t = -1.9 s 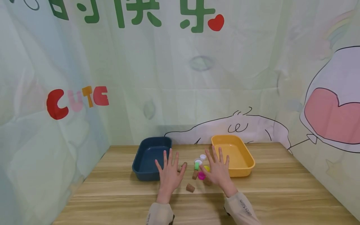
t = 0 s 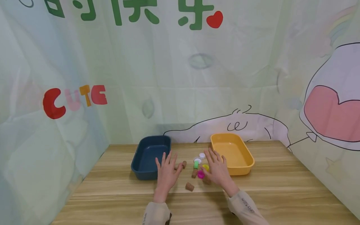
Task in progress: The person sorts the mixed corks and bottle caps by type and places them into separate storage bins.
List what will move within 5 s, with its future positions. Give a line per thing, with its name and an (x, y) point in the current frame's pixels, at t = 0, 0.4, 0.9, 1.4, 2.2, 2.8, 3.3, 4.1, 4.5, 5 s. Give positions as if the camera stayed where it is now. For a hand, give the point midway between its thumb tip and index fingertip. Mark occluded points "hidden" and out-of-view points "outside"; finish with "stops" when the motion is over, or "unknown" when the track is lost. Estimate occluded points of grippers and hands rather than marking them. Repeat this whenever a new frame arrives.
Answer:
left hand: (173, 158) (171, 159) (167, 159) (159, 161) (151, 161) (141, 159) (131, 160) (127, 164) stops
right hand: (196, 158) (196, 159) (198, 161) (196, 162) (198, 163) (199, 165) (200, 167) (196, 169) (195, 170) (194, 172)

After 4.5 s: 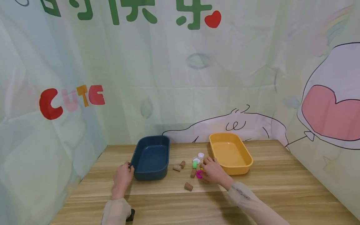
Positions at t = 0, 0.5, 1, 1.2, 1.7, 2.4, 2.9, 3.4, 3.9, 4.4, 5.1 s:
magenta bottle cap: (199, 174) (199, 174) (199, 173) (200, 173) (200, 172) (201, 173) (201, 171) (202, 170) (203, 167) (206, 163) (213, 154)
right hand: (194, 170) (193, 172) (192, 172) (192, 172) (193, 172) (193, 172) (194, 171) (194, 169) (195, 167) (197, 163) (204, 155)

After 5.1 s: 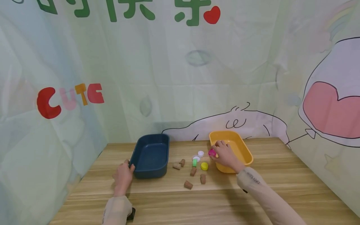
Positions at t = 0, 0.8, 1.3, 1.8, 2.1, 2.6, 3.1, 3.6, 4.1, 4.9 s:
magenta bottle cap: (212, 153) (218, 149) (222, 147) (224, 146) (226, 144) (227, 145) (228, 145) (225, 158) stops
right hand: (203, 153) (209, 149) (213, 148) (215, 146) (217, 145) (219, 145) (219, 145) (219, 144) (220, 144) (217, 146)

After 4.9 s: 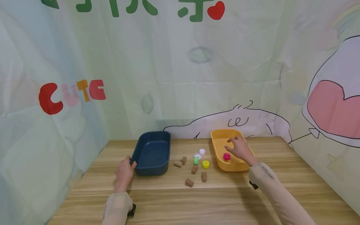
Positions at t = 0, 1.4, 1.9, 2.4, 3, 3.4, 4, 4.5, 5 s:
right hand: (219, 144) (210, 148) (207, 150) (203, 155) (200, 161) (199, 166) (197, 170) (197, 172) (196, 174)

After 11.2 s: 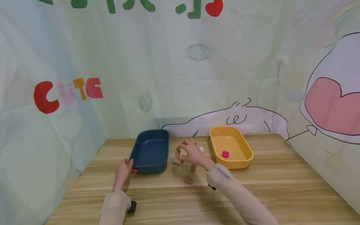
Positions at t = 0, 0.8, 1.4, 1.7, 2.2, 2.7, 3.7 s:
brown cork: (178, 153) (168, 152) (163, 149) (160, 147) (155, 146) stops
right hand: (170, 153) (161, 152) (156, 149) (153, 147) (149, 145) stops

